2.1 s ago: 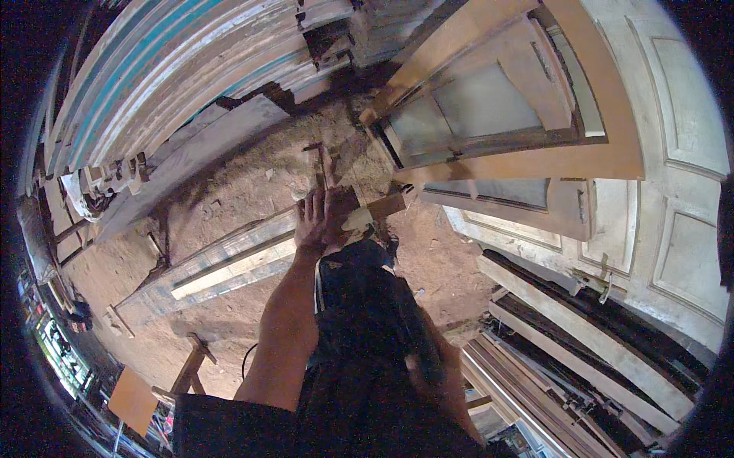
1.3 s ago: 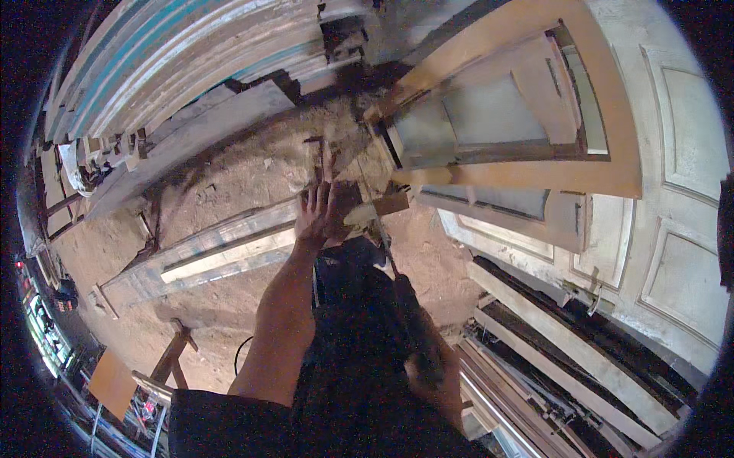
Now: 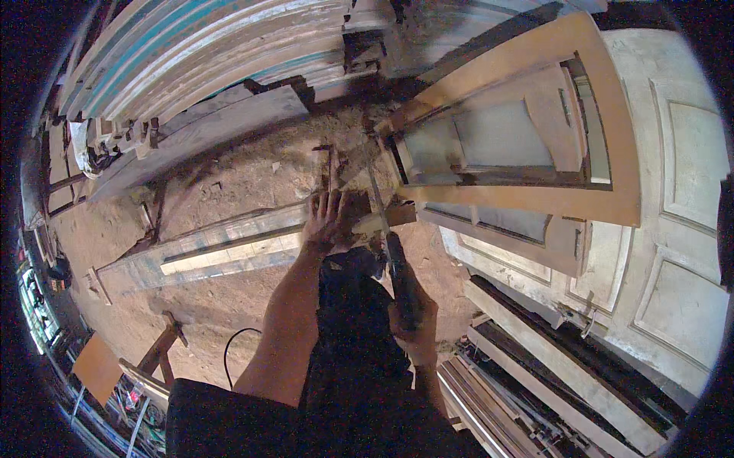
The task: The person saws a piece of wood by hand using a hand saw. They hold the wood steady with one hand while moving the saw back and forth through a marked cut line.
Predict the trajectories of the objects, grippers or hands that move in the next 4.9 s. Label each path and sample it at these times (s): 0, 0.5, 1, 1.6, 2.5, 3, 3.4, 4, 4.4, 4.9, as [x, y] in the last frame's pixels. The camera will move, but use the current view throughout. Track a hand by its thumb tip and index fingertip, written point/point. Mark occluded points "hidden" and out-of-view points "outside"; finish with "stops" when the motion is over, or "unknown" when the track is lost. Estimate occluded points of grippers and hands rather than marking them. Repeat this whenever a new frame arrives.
hand saw with dark handle: [390, 237] [389, 238] [388, 235] [386, 223] [392, 238] [386, 218] [393, 231] [385, 221] stops
right hand: [395, 310]/[408, 270] [392, 310]/[406, 269] [391, 299]/[403, 263] [399, 294]/[405, 264] [396, 307]/[403, 272] [386, 295]/[401, 254] [385, 315]/[408, 268] [382, 304]/[404, 261] [380, 303]/[399, 260] [374, 296]/[393, 259]

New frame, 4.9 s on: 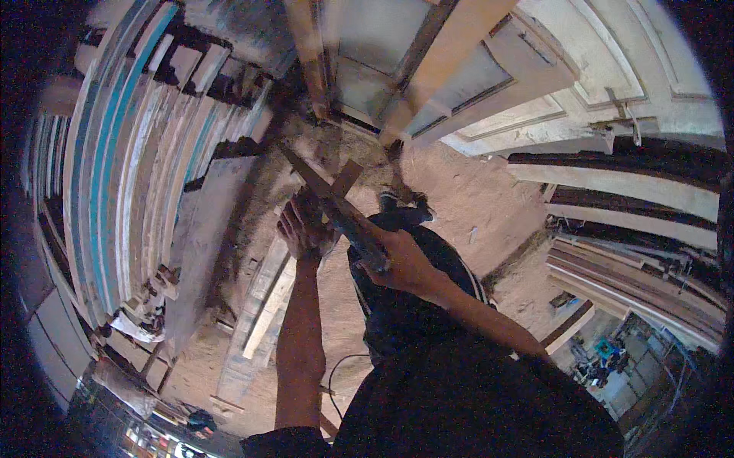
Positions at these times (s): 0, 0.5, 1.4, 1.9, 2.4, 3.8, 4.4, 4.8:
hand saw with dark handle: [328, 199] [342, 209] [349, 208] [365, 206] [435, 213] [428, 186] [415, 192] [415, 196]
small pale wood block: [346, 177] [346, 177] [346, 177] [346, 177] [346, 177] [346, 177] [346, 177] [380, 145]
left hand: [330, 220]/[294, 196] [319, 218]/[283, 200] [309, 216]/[282, 194] [307, 216]/[274, 196] [315, 215]/[281, 192] [376, 188]/[372, 185] [337, 182]/[330, 175] [336, 160]/[328, 153]
right hand: [377, 266]/[364, 222] [384, 286]/[375, 230] [366, 274]/[366, 215] [374, 270]/[378, 222] [447, 268]/[452, 223] [440, 222]/[441, 200] [429, 219]/[427, 201] [428, 221]/[427, 206]

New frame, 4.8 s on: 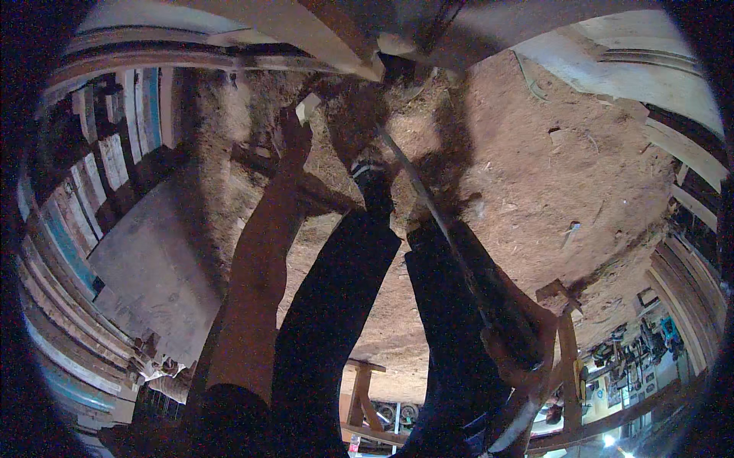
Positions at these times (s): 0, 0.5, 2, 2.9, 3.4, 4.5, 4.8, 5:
hand saw with dark handle: [456, 240] [464, 261] hidden hidden outside outside outside outside
small pale wood block: [307, 109] [318, 142] hidden hidden hidden hidden hidden hidden
left hand: [308, 118]/[293, 108] [332, 146]/[312, 132] unknown
right hand: [481, 331]/[489, 277] [487, 360]/[501, 307] unknown

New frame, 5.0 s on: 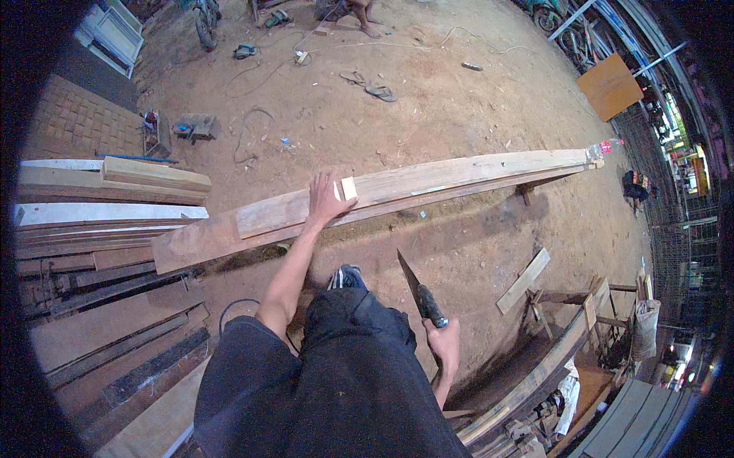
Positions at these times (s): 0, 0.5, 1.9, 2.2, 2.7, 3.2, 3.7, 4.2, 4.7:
hand saw with dark handle: [421, 293] [419, 288] [413, 291] [415, 290] [415, 292] [409, 285] [409, 288] [412, 301] [414, 307]
small pale wood block: hidden hidden [332, 199] [319, 194] [313, 200] [314, 202] [315, 202] [319, 196] [319, 196]
left hand: [355, 202]/[336, 173] [338, 216]/[329, 179] [344, 213]/[331, 178] [353, 204]/[346, 176] [317, 213]/[310, 187] [317, 215]/[312, 189] [317, 216]/[311, 190] [321, 255]/[311, 239] [400, 250]/[400, 245]
right hand: [426, 320]/[434, 326] [424, 316]/[430, 329] [420, 318]/[425, 329] [419, 318]/[425, 329] [419, 318]/[424, 327] [418, 314]/[424, 323] [417, 314]/[423, 324] [415, 327]/[419, 338] [401, 331]/[408, 329]

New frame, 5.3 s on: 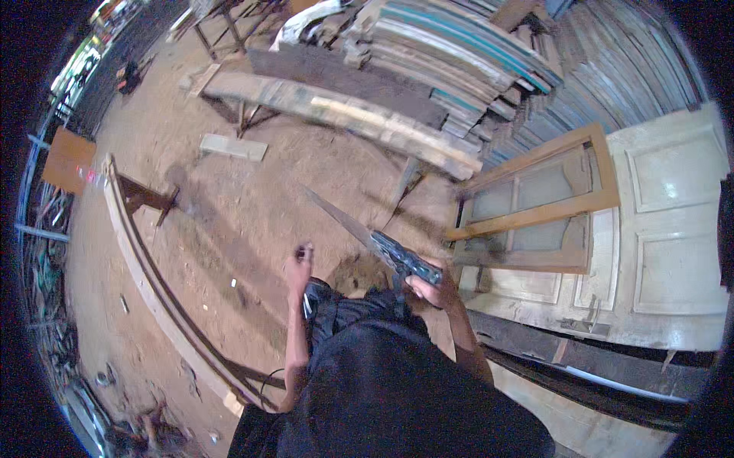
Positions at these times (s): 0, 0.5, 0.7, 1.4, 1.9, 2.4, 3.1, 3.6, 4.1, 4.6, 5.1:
hand saw with dark handle: [376, 240] [486, 236] [509, 220] [505, 212] [523, 194] [525, 186] [527, 181] [526, 185] [522, 189] [528, 187] [519, 163]
long pale wood strip: [396, 127] [396, 127] [396, 127] [401, 139] [409, 137] [421, 140] [423, 139] [423, 140] [424, 137] [437, 131] [440, 131]
left hand: [309, 249]/[309, 246] [410, 212]/[409, 212] [431, 204]/[430, 205] [431, 156]/[436, 144] [430, 150]/[439, 144] [444, 155]/[447, 148] [440, 159]/[445, 146] [416, 137]/[423, 131] [412, 135]/[422, 128] [458, 143]/[456, 130] [465, 173]/[461, 161]
right hand: [409, 283]/[406, 268] [484, 282]/[489, 281] [502, 268]/[502, 265] [498, 232]/[497, 232] [520, 211]/[522, 211] [522, 203]/[522, 203] [527, 203]/[530, 199] [527, 205]/[527, 208] [521, 208]/[522, 210] [522, 204]/[524, 202] [517, 185]/[522, 181]

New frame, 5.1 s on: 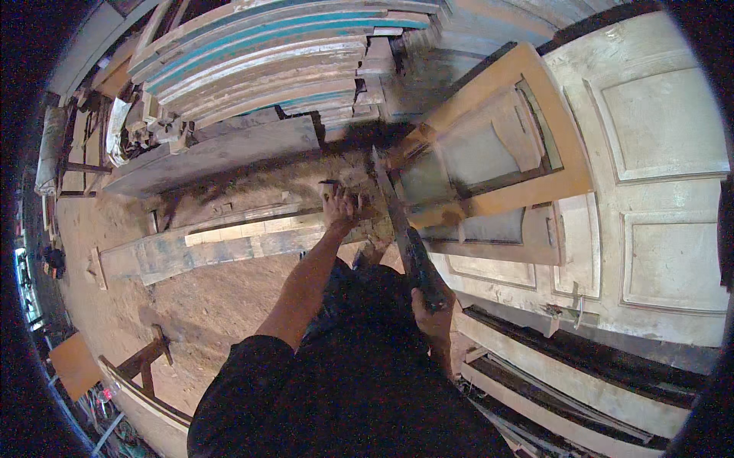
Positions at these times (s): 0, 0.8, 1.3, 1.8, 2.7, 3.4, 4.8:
hand saw with dark handle: [407, 231] [388, 226] [385, 225] [383, 225] [389, 221] [375, 191] [377, 205]
left hand: [354, 200]/[343, 184] [354, 209]/[347, 192] [352, 220]/[342, 190] [353, 226]/[344, 192] [355, 225]/[345, 192] [355, 227]/[345, 191] [351, 230]/[345, 193]
right hand: [412, 289]/[420, 266] [397, 284]/[410, 257] [393, 287]/[404, 258] [392, 287]/[404, 259] [394, 283]/[406, 258] [382, 237]/[389, 216] [386, 255]/[394, 234]

